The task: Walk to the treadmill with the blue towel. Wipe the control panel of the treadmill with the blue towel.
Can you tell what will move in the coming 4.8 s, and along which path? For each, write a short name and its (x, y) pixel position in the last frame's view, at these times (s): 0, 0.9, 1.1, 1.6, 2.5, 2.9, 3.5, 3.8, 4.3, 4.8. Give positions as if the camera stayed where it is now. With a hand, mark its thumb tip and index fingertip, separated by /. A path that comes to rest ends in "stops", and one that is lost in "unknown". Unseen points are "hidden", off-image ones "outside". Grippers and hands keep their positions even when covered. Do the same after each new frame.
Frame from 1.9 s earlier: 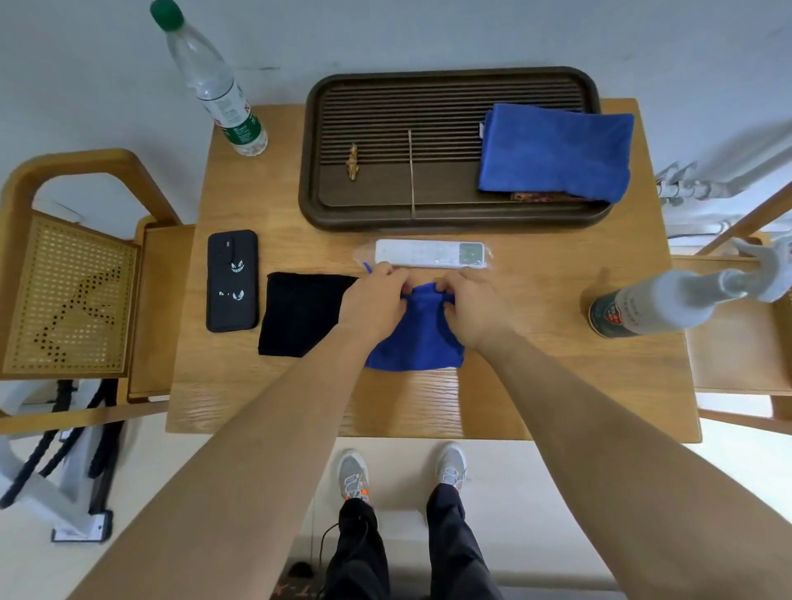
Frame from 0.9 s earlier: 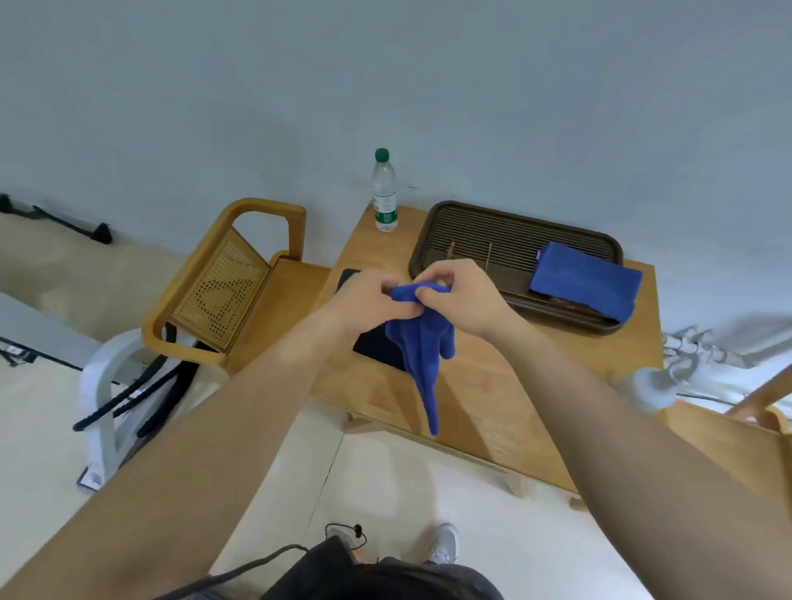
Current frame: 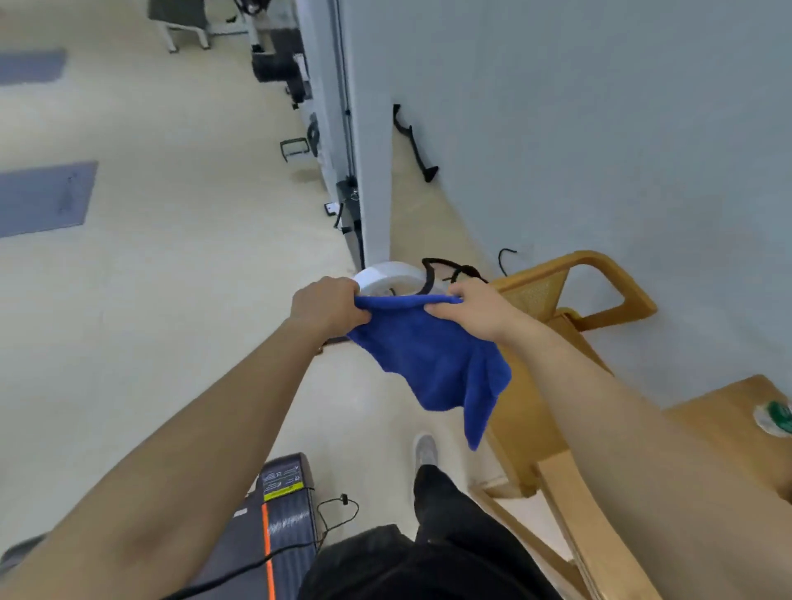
blue towel: (433, 350) (65, 298) outside outside hidden hidden hidden hidden hidden hidden
left hand: (360, 314)/(353, 312) outside/(12, 327) outside outside unknown
right hand: (431, 308)/(461, 312) (27, 269)/(53, 261) outside outside unknown

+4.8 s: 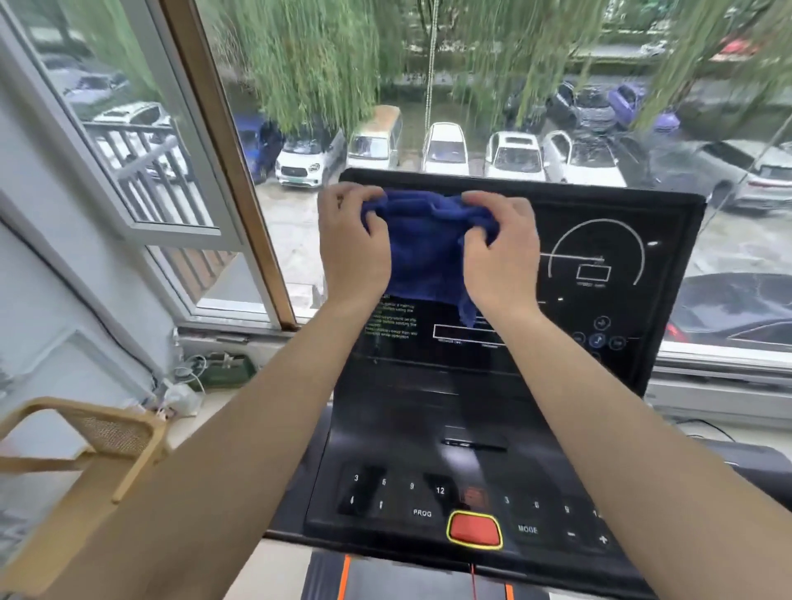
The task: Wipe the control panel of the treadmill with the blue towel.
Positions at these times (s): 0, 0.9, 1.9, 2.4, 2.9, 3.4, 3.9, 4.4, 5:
blue towel: (427, 245) (399, 226) (410, 314) (499, 321) (506, 257) (376, 310) (494, 358) (595, 236) (627, 239)
left hand: (365, 218)/(376, 199) (400, 245)/(374, 203) (421, 331)/(404, 292) (497, 340)/(488, 296) (502, 274)/(486, 225) (381, 325)/(359, 285) (487, 380)/(488, 338) (590, 246)/(596, 196) (619, 247)/(628, 201)
right hand: (481, 233)/(463, 199) (416, 251)/(429, 202) (433, 333)/(430, 288) (504, 341)/(522, 299) (519, 272)/(550, 225) (391, 319)/(395, 274) (496, 387)/(517, 342) (594, 250)/(638, 212) (626, 251)/(670, 206)

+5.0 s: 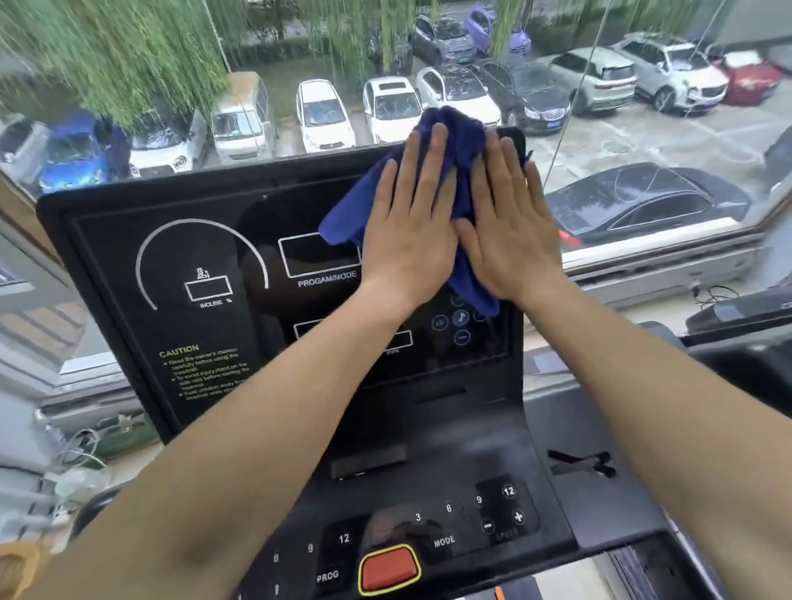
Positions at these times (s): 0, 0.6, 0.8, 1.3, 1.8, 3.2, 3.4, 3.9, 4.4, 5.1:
blue towel: (455, 198) (407, 356) (408, 367) (443, 366) (454, 228) (482, 299) (471, 376) (459, 374) (270, 412) (386, 280)
left hand: (449, 210)/(442, 152) (392, 352)/(391, 340) (403, 335)/(390, 331) (464, 340)/(417, 347) (408, 203)/(418, 202) (468, 260)/(472, 268) (459, 365)/(462, 368) (443, 348)/(446, 352) (248, 401)/(251, 388) (357, 261)/(362, 251)
right hand: (459, 212)/(489, 148) (426, 368)/(426, 328) (428, 350)/(417, 343) (493, 295)/(486, 289) (485, 162)/(492, 167) (523, 258)/(513, 254) (504, 362)/(497, 362) (489, 348)/(488, 351) (292, 399)/(289, 364) (414, 248)/(406, 210)

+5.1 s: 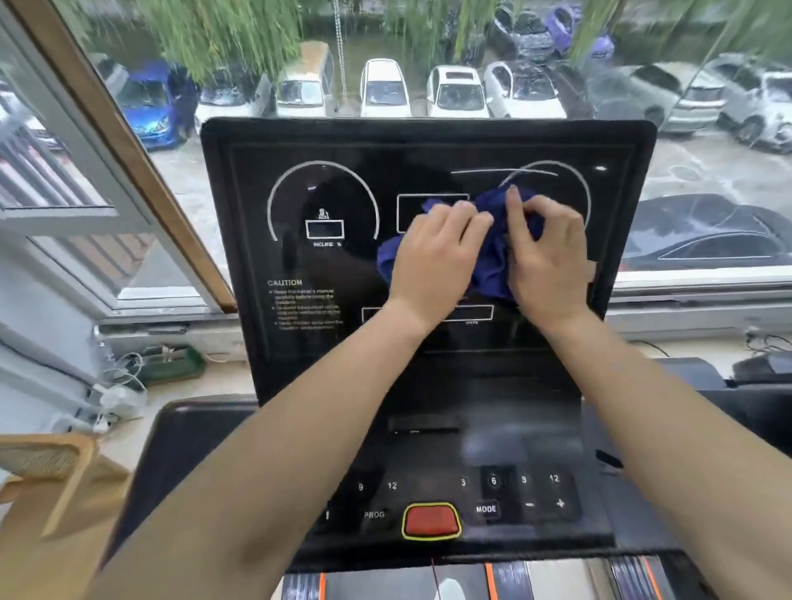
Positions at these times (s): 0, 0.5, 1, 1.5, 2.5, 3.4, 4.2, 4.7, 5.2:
blue towel: (486, 251) (366, 373) (505, 388) (327, 403) (347, 509) (359, 531) (464, 506) (414, 509) (499, 521)
left hand: (464, 228)/(470, 220) (350, 352)/(353, 346) (490, 375)/(492, 372) (311, 388)/(318, 377) (328, 474)/(318, 480) (341, 530)/(335, 516) (450, 490)/(441, 465) (403, 489)/(402, 469) (487, 546)/(488, 500)
right hand: (518, 225)/(521, 187) (380, 359)/(381, 334) (529, 379)/(523, 363) (351, 377)/(348, 374) (361, 481)/(351, 461) (362, 599)/(363, 510) (456, 542)/(464, 468) (418, 552)/(425, 475) (501, 580)/(509, 510)

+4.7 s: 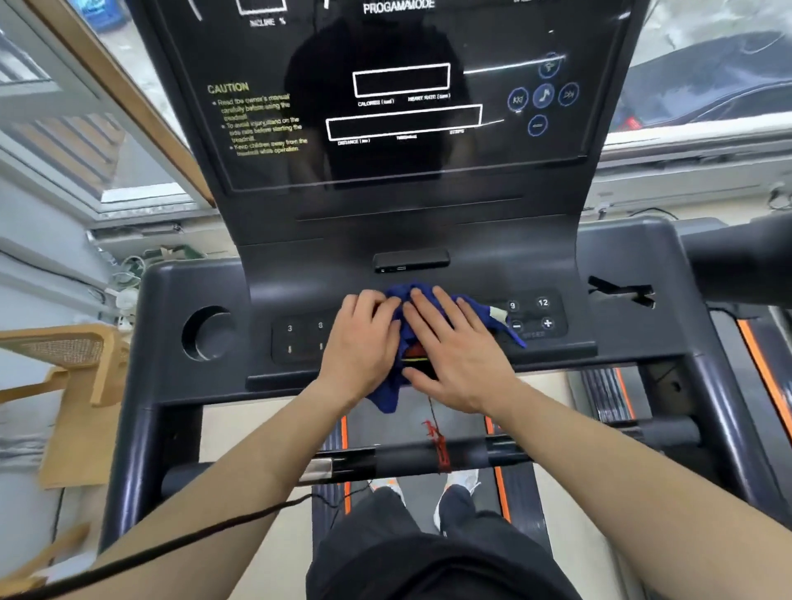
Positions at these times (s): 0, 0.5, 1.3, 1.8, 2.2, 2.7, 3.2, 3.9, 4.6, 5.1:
blue towel: (403, 336) (486, 341) (521, 298) (585, 319) (541, 301) (505, 290) (495, 299) (487, 312) (403, 312) (410, 334)
left hand: (391, 318)/(390, 303) (474, 362)/(476, 325) (503, 312)/(498, 295) (579, 305)/(576, 300) (528, 293)/(525, 292) (477, 297)/(487, 282) (475, 294)/(473, 296) (462, 314)/(467, 308) (390, 317)/(395, 308) (390, 342)/(398, 332)
right hand: (408, 370)/(413, 308) (486, 388)/(496, 332) (516, 346)/(531, 300) (571, 359)/(603, 323) (530, 341)/(555, 304) (512, 324)/(524, 291) (506, 325)/(512, 297) (499, 338)/(491, 301) (423, 349)/(422, 317) (418, 379)/(428, 346)

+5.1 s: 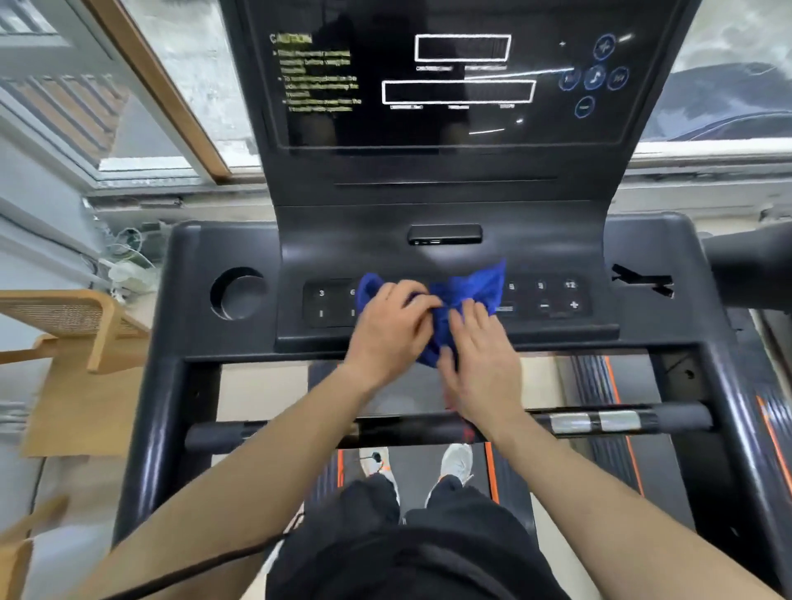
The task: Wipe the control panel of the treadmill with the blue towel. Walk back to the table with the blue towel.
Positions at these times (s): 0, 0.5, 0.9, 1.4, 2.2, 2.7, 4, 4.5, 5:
blue towel: (443, 306) (390, 304) (559, 301) (500, 441) outside outside hidden hidden hidden
left hand: (424, 312)/(431, 303) (374, 307)/(380, 297) (547, 324)/(550, 298) (481, 425)/(489, 418) outside outside unknown
right hand: (448, 350)/(458, 320) (409, 337)/(412, 305) (565, 349)/(570, 313) (517, 388)/(521, 401) outside unknown

